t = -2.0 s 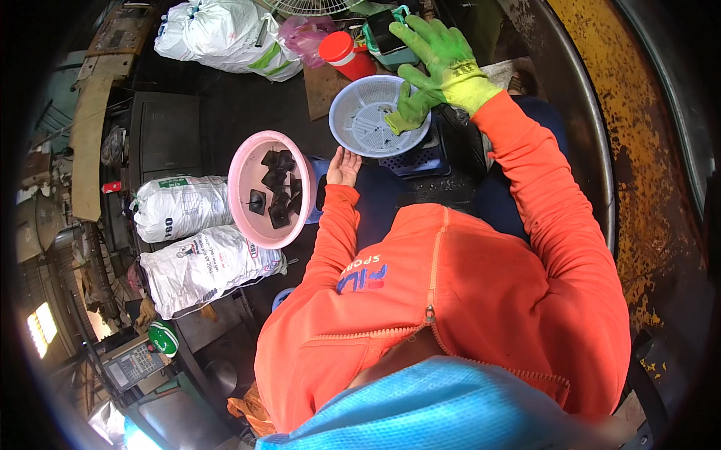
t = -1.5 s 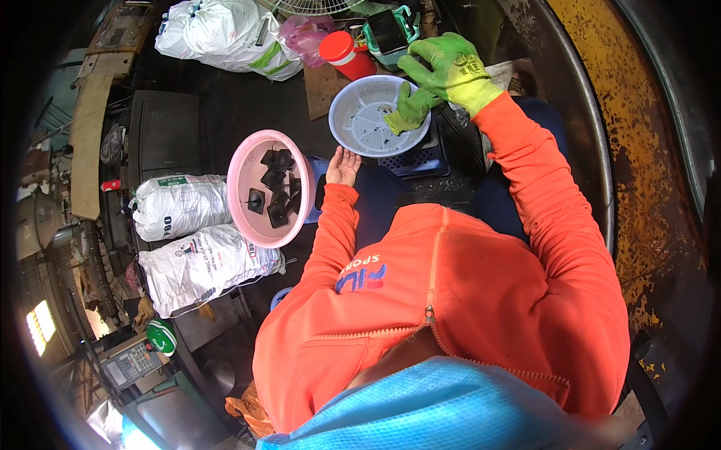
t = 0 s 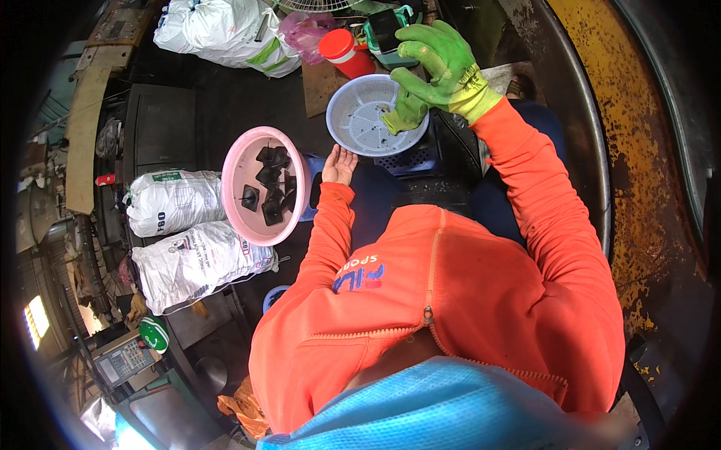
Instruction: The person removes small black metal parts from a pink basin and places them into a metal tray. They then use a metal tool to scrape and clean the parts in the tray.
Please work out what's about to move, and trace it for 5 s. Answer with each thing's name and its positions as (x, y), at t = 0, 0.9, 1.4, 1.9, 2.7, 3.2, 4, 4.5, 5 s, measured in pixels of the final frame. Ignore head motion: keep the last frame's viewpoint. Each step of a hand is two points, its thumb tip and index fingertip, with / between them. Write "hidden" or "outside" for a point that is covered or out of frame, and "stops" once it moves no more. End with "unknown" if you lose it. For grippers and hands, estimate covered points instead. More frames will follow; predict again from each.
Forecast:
left hand: (333, 151)/(336, 147) (392, 87)/(394, 78) (387, 85)/(386, 84) (373, 86)/(368, 89) (388, 85)/(388, 81) (383, 89)/(381, 90) (387, 93)/(387, 85) (395, 101)/(392, 93) (404, 104)/(397, 84)
right hand: (400, 74)/(406, 52) (401, 100)/(393, 82) (398, 104)/(387, 86) (398, 101)/(389, 83) (399, 104)/(387, 82) (397, 106)/(386, 89) (399, 104)/(386, 84) stops

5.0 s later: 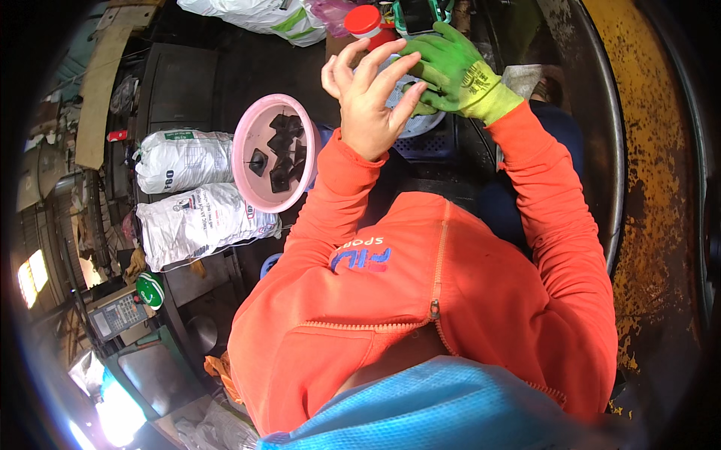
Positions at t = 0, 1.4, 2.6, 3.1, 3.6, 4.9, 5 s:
left hand: (421, 88)/(416, 66) (428, 82)/(433, 75) (426, 83)/(427, 77) (426, 83)/(426, 81) (421, 83)/(421, 76) (414, 69)/(405, 71) (408, 69)/(402, 71)
right hand: (419, 89)/(403, 61) (423, 100)/(434, 88) (422, 103)/(429, 83) (434, 105)/(429, 85) (432, 103)/(431, 87) (403, 115)/(387, 49) (402, 114)/(388, 47)

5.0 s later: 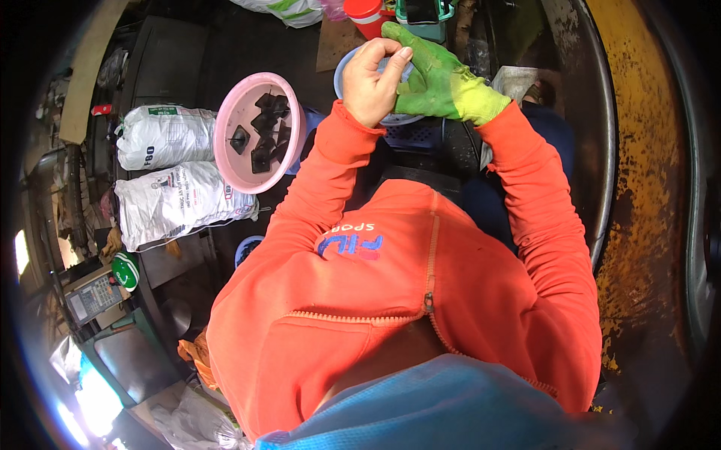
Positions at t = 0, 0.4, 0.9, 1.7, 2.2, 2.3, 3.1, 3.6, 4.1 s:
left hand: (407, 55)/(401, 56) (394, 51)/(388, 49) (408, 215)/(422, 210) (431, 247)/(466, 237) (446, 180)/(471, 165) (428, 106)/(446, 86) (373, 146)/(363, 130) (365, 136)/(348, 120) (389, 171)/(393, 166)
right hand: (396, 99)/(390, 31) (391, 98)/(385, 35) (418, 95)/(422, 76) (425, 111)/(426, 87) (424, 108)/(420, 86) (424, 109)/(419, 87) (408, 86)/(394, 43) (418, 85)/(417, 56) (442, 115)/(427, 89)

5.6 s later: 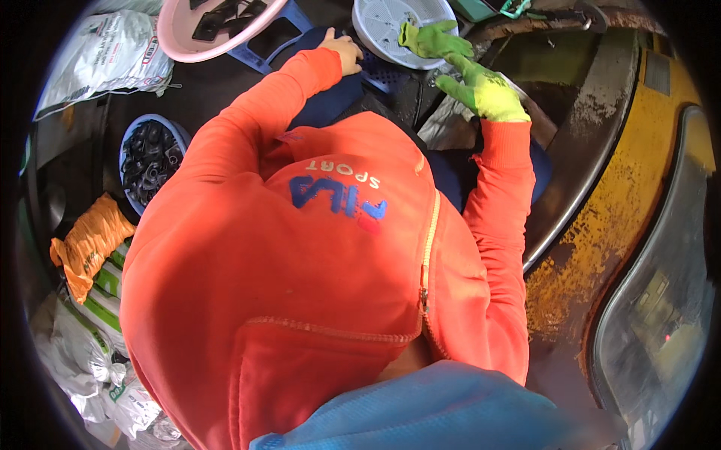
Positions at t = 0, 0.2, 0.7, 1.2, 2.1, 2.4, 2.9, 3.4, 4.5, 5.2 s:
light blue plastic colander: (402, 26) (402, 26) (402, 26) (402, 26) (402, 26) (402, 26) (405, 16) outside outside outside
loose green work glove: (430, 39) (430, 39) (430, 39) (430, 39) (430, 39) (430, 39) (434, 38) outside outside outside
left hand: (357, 70)/(358, 59) (358, 68)/(359, 59) (358, 66)/(358, 57) (358, 66)/(358, 57) (359, 66)/(361, 58) (363, 66)/(364, 57) (379, 1)/outside outside outside outside

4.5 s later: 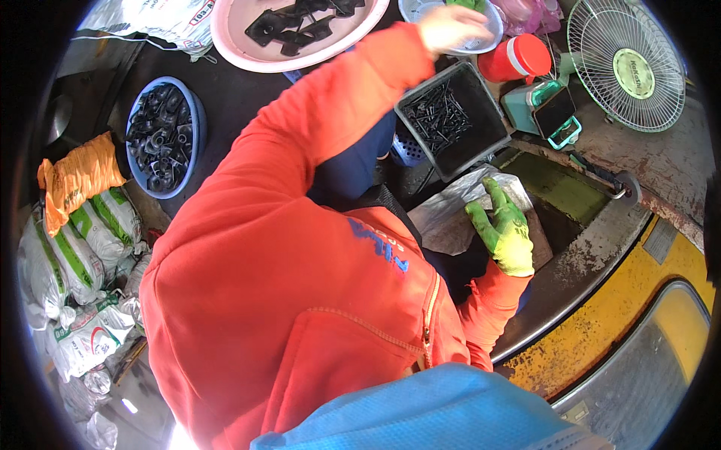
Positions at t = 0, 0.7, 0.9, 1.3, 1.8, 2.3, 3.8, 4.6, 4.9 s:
black square part with pin: (263, 29) (263, 29) outside (295, 1) (463, 96) hidden hidden hidden hidden
black square part with pin: hidden hidden hidden (296, 41) (296, 41) (301, 39) (442, 113) stops
black square part with pin: hidden hidden hidden hidden (264, 28) (264, 28) (264, 28) (272, 26) (280, 29)
left hand: (478, 31)/(475, 24) (314, 15)/(308, 9) outside outside (462, 78)/(465, 69) (297, 41)/(298, 36) (449, 73)/(449, 69) (268, 34)/(264, 9) (273, 35)/(269, 25)

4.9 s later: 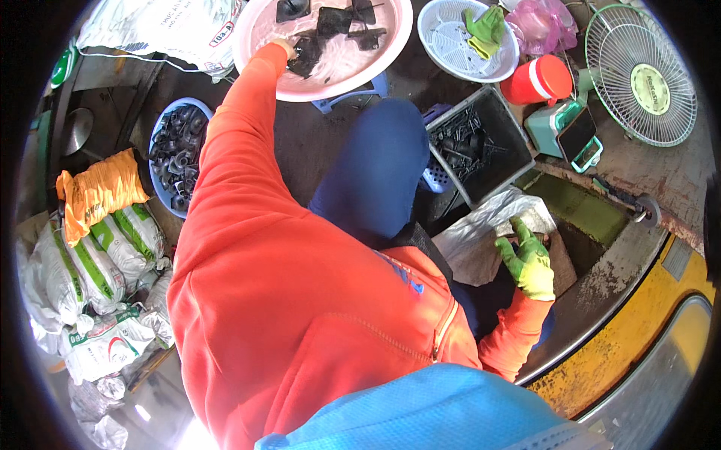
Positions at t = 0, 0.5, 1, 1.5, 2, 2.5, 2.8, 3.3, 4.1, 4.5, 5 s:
black square part with pin: (303, 54) (312, 26) (466, 106) (470, 121) (470, 121) (470, 121) (470, 121) hidden hidden hidden hidden
black square part with pin: (367, 38) (367, 38) (367, 38) (367, 38) (367, 38) (367, 38) (371, 39) (329, 15) (499, 158) stops
left hand: (295, 60)/(291, 49) (300, 17)/(305, 9) (470, 89)/(469, 76) (281, 5)/outside (284, 27)/(289, 13) (343, 35)/(339, 27) (362, 39)/(361, 36) outside (490, 96)/(482, 89) (331, 30)/(326, 25) (317, 25)/(308, 22)

